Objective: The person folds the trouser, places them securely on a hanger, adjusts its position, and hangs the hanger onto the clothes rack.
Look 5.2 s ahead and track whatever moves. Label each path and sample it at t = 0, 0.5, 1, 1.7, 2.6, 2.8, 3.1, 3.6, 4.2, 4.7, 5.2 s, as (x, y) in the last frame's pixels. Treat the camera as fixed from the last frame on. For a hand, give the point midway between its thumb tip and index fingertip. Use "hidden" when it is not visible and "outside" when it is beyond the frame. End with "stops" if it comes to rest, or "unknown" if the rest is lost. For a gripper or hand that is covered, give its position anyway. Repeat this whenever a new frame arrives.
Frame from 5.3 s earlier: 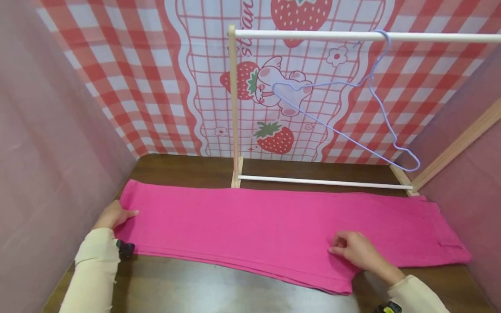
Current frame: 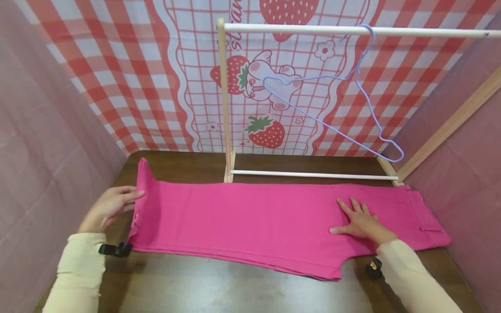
pink trousers: (286, 225) (288, 225) (290, 226) (292, 227) (296, 226) (295, 226) (297, 227) stops
left hand: (152, 192) (166, 188) (176, 187) (194, 189) (221, 196) (225, 196) (230, 196) (231, 191) (244, 189) (260, 182) (259, 189)

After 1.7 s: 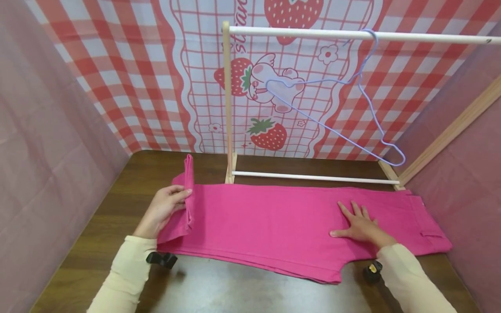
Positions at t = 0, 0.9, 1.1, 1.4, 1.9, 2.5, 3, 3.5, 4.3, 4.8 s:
pink trousers: (293, 229) (297, 229) (296, 228) (298, 229) (298, 229) (299, 229) stops
left hand: (196, 189) (223, 197) (226, 196) (232, 196) (233, 192) (246, 190) (262, 183) (260, 190) stops

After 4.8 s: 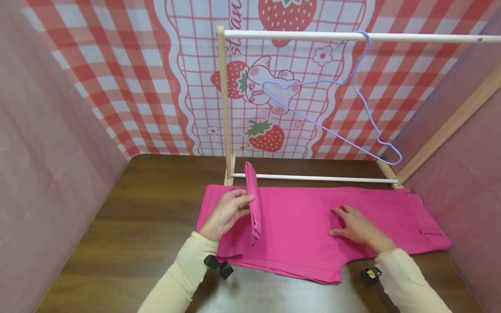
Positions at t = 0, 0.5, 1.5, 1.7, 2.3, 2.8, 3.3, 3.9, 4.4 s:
pink trousers: (301, 230) (300, 229) (300, 237) (298, 240) (318, 220) (316, 218) (317, 221) stops
left hand: (259, 194) (258, 192) (261, 194) (261, 195) (264, 195) (268, 191) (268, 192) (270, 192) (269, 200)
right hand: (334, 221) (329, 219) (300, 212) (293, 212) (275, 220) (269, 219) (272, 229) (272, 228) (274, 223)

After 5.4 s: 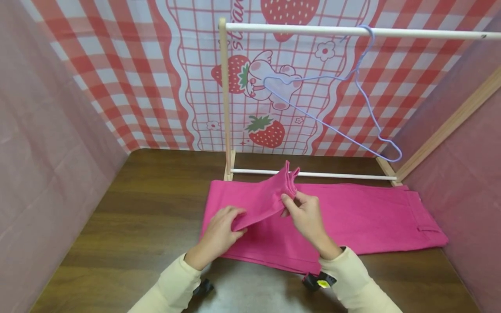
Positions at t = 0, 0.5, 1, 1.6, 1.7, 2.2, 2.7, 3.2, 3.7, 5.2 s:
pink trousers: (329, 220) (296, 227) (298, 226) (301, 226) (301, 226) (299, 226) (287, 224) (254, 228) (254, 228) (280, 222)
left hand: (252, 221) (228, 224) (217, 224) (216, 230) (216, 230) (213, 225) (193, 209) (158, 206) (163, 208) (200, 223)
right hand: (285, 197) (291, 192) (295, 192) (302, 188) (302, 187) (301, 185) (284, 181) (259, 183) (266, 180) (350, 182)

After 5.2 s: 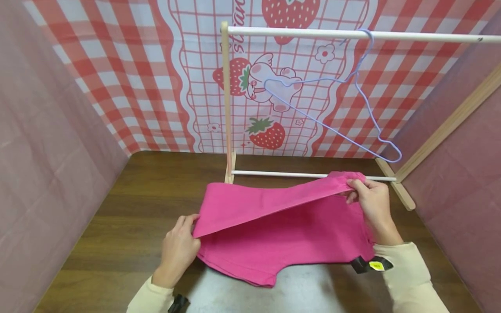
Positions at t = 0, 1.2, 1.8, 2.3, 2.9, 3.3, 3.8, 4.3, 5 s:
pink trousers: (282, 223) (298, 219) (298, 224) (298, 230) (296, 228) (295, 228) (294, 228) (280, 218) (264, 212)
left hand: (201, 224) (215, 232) (220, 236) (218, 240) (221, 243) (217, 230) (221, 235) (207, 226) (188, 235)
right hand: (351, 182) (382, 212) (383, 237) (377, 266) (381, 247) (379, 230) (373, 230) (358, 211) (341, 210)

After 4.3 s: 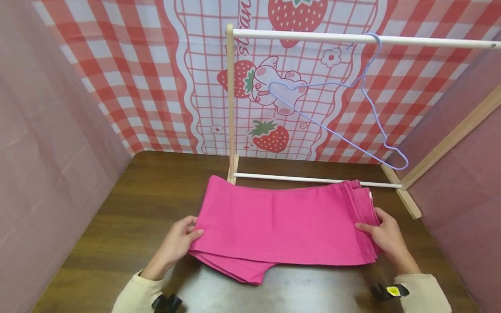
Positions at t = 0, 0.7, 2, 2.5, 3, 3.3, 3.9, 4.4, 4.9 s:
pink trousers: (282, 226) (265, 218) stops
left hand: (208, 229) (189, 237) (199, 195) (205, 187) (205, 187) (205, 188) (194, 222) (190, 232) (190, 233)
right hand: (362, 218) (344, 216) (289, 197) (222, 203) (264, 200) (304, 200) (283, 211) (208, 236) (271, 229)

